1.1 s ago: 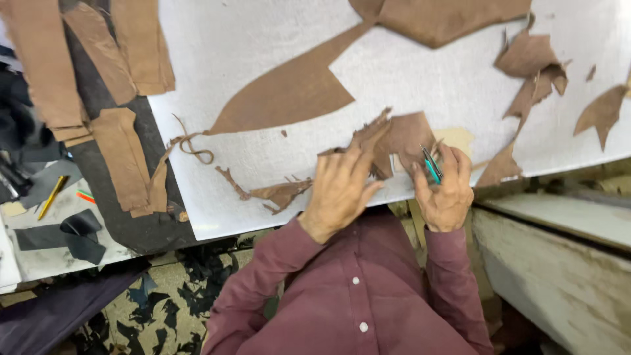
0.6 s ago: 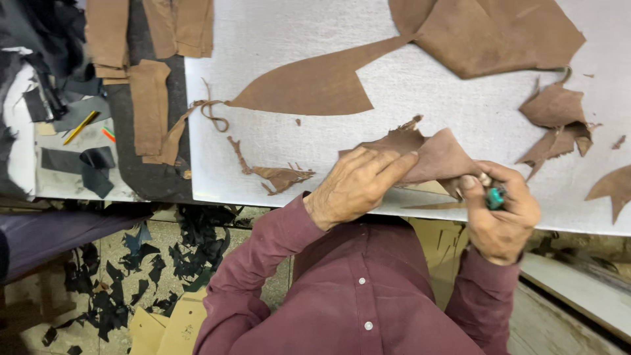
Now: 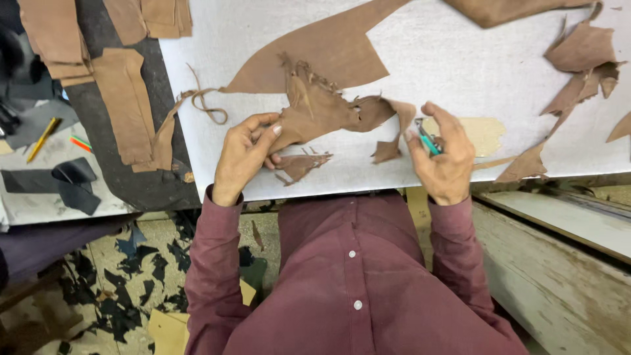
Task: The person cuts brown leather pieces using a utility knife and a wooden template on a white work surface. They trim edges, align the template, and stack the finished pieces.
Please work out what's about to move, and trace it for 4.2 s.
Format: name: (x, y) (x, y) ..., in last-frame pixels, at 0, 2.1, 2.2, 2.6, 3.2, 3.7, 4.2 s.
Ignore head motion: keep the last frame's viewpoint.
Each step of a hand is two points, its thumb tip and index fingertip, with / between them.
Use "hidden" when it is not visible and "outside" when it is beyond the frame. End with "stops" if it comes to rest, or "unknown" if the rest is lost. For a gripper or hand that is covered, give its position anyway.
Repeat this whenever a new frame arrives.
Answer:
teal utility knife: (428, 142) (444, 154) (446, 154) (406, 144) (254, 94) (366, 173) (445, 155)
ragged brown leather scrap: (320, 110) (249, 177) (249, 177) (249, 177) (249, 177) (286, 194) hidden
tag-shaped wooden template: (471, 136) (471, 136) (471, 136) (471, 136) (471, 136) (471, 136) (453, 136)
left hand: (279, 129)/(283, 123) outside outside (277, 231)/(289, 223) (239, 93)/(234, 92) (285, 203)/(277, 188) (324, 215)/(323, 201)
right hand: (409, 131)/(430, 99) (429, 145)/(435, 142) (429, 143)/(435, 140) (411, 155)/(412, 148) (273, 121)/(262, 98) (350, 171)/(369, 153) (439, 156)/(465, 127)

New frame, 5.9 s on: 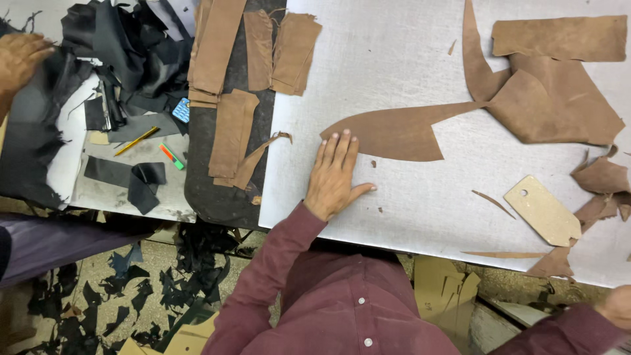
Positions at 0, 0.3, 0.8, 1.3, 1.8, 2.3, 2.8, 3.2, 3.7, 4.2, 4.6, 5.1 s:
teal utility knife: hidden (541, 255) (445, 172) (422, 183) (427, 191) (427, 192) (427, 192) (430, 187) (441, 187) (443, 172) (444, 189) (454, 160)
long rectangular wooden template: hidden (486, 197) (365, 147) (375, 145) (379, 147) (378, 147) (377, 147) (381, 145) (382, 148) (383, 148) (383, 147) (376, 145)
long pointed brown leather piece: (394, 133) (389, 133) (405, 119) stops
left hand: (374, 190)/(352, 141) (357, 188)/(329, 145) (324, 162)/(316, 134) (334, 158)/(333, 129) (329, 158)/(334, 138) (328, 157)/(333, 139) (328, 156)/(331, 141) (331, 154)/(334, 140) (379, 171)/(391, 150) (397, 206)/(393, 151) (401, 209)/(394, 150) (398, 205)/(389, 149)
right hand: (621, 255)/outside (532, 238)/(542, 243) (435, 164)/(439, 157) (423, 190)/(425, 161) (428, 193)/(429, 167) (427, 195)/(428, 168) (426, 194)/(428, 168) (426, 189)/(429, 165) (434, 179)/(444, 158) (443, 179)/(447, 167) (444, 179)/(447, 170) (448, 168)/(457, 156)

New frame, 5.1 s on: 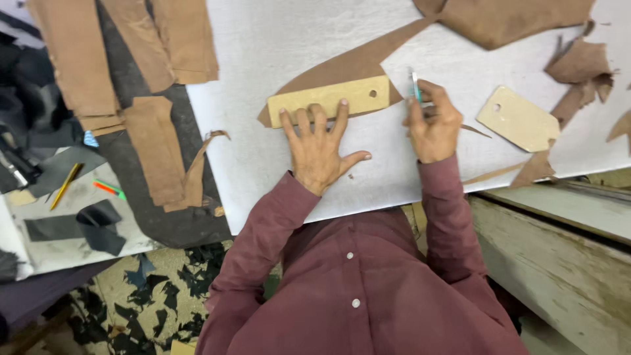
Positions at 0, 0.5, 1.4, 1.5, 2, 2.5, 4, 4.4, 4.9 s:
teal utility knife: (417, 91) (388, 84) (283, 95) (312, 92) (413, 123) hidden (350, 167) (369, 166) (340, 159)
long rectangular wooden template: (328, 101) (327, 102) (335, 102) (328, 104) (332, 100) (345, 102) (351, 108) (331, 164) (367, 171)
long pointed brown leather piece: (347, 67) (347, 67) (347, 67) (347, 67) (347, 67) (347, 67) (347, 67) (347, 80) (360, 61)
rectangular brown leather strip: hidden hidden hidden hidden hidden hidden hidden (343, 99) (297, 170)
left hand: (371, 158)/(343, 101) (367, 167)/(357, 100) (379, 178)/(345, 119) (378, 179)/(346, 118) (331, 129)/(344, 102) (333, 100)/(360, 89) (324, 127)/(351, 106) (314, 112)/(290, 92) (284, 204)/(274, 185)
right hand: (413, 102)/(419, 85) (392, 109)/(394, 88) (311, 102)/(295, 88) (340, 97)/(325, 82) (407, 120)/(407, 113) (301, 140)/(286, 128) (342, 175)/(346, 161) (349, 165)/(365, 148) (319, 144)/(316, 138)

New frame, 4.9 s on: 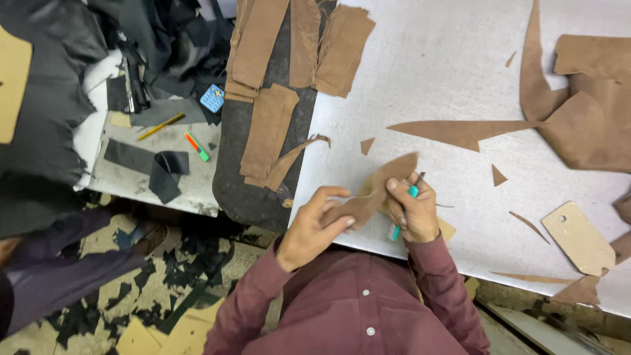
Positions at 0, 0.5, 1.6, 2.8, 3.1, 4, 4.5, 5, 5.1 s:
teal utility knife: (406, 203) (396, 193) (418, 233) (536, 268) (515, 268) (560, 294) (477, 251) (563, 262) (560, 257)
tag-shaped wooden template: (579, 239) (579, 239) (579, 239) (579, 239) (579, 239) (579, 239) (579, 239) (567, 231) (558, 228)
long rectangular wooden template: (426, 222) (426, 222) (398, 204) outside stops
rectangular brown leather strip: (370, 195) (351, 194) (283, 141) stops
small triangular leather scrap: (367, 146) (367, 146) (367, 146) (367, 146) (367, 146) (367, 146) (361, 133) (457, 305) (457, 305)
left hand: (346, 220)/(344, 200) (316, 214)/(317, 208) (334, 212)/(330, 202) (411, 232)/(377, 186) (394, 233)/(368, 171) (376, 163)/(330, 116) (364, 146)/(361, 132) (446, 257)/(438, 245) (479, 226)/(479, 203)
right hand: (395, 183)/(391, 178) (377, 186)/(377, 182) (411, 230)/(428, 204) (542, 244)/(546, 216) (503, 256)/(533, 222) (558, 274)/(578, 251) (475, 237)/(479, 233) (540, 252)/(586, 240) (533, 251)/(578, 240)

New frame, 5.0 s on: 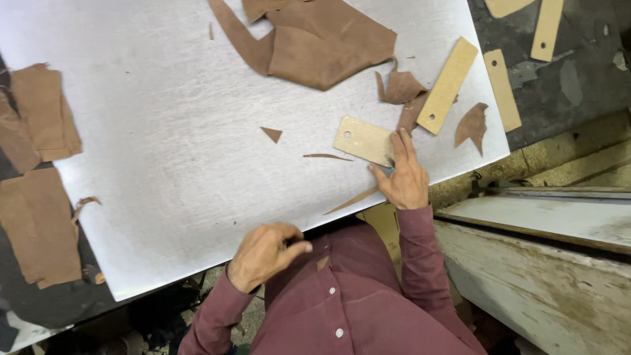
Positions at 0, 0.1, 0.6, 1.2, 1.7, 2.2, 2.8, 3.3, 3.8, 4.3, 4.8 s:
teal utility knife: (391, 164) (392, 159) (394, 156) (398, 152) (346, 139) (346, 136) (305, 158) (360, 188) (331, 207) (302, 227) (300, 167)
tag-shaped wooden template: (365, 141) (364, 140) (471, 91) stops
large irregular brown leather piece: (323, 43) (323, 43) (260, 78) (246, 222) (222, 124) (217, 139) (197, 146) (242, 156) (105, 106) (173, 144) (174, 143)
long ragged brown leather offcut: (403, 94) (403, 94) (384, 114) (353, 171) (314, 88) (320, 85) (321, 97) (318, 84) (316, 122) (313, 162) (320, 155)
left hand: (296, 223)/(290, 216) (302, 180)/(288, 162) (214, 105)/(213, 98) (196, 233)/(186, 212) (173, 153)/(125, 113) (111, 166)/(98, 161) (269, 199)/(249, 171) (255, 199)/(254, 177) (88, 136)/(61, 92) (126, 196)/(133, 171) (260, 201)/(250, 186)
right hand: (372, 167)/(395, 135) (372, 168)/(396, 138) (447, 134)/(473, 117) (366, 169)/(355, 157) (328, 120)/(337, 96) (334, 140)/(345, 122) (286, 158)/(296, 157) (350, 140)/(348, 141) unknown

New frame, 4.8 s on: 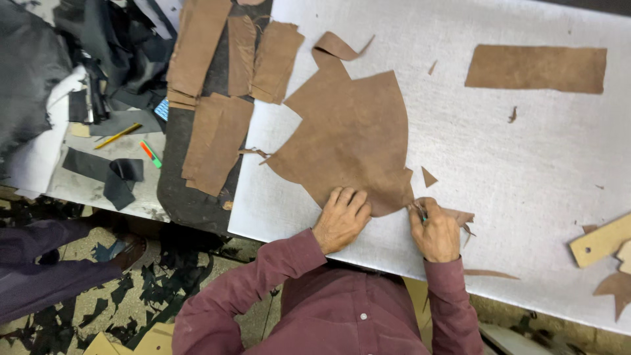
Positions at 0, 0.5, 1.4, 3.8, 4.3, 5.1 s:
teal utility knife: (422, 213) (602, 233) (442, 227) (576, 263) (453, 236) (421, 256)
large irregular brown leather piece: (347, 136) (350, 134) (372, 170) (380, 179) stops
long ragged brown leather offcut: (456, 218) (516, 180) (526, 245) stops
wide rounded wooden template: hidden hidden hidden (518, 218) (382, 179) (368, 193)
left hand: (368, 219)/(370, 202) (354, 201)/(353, 194) (362, 103)/(342, 80) (282, 232)/(280, 208) (337, 215)/(335, 202) (330, 199)/(323, 155)
right hand: (412, 205)/(420, 202) (585, 207)/(598, 211) (431, 221)/(441, 218) (534, 231)/(535, 224) (435, 219)/(442, 209) (409, 242)/(416, 227)

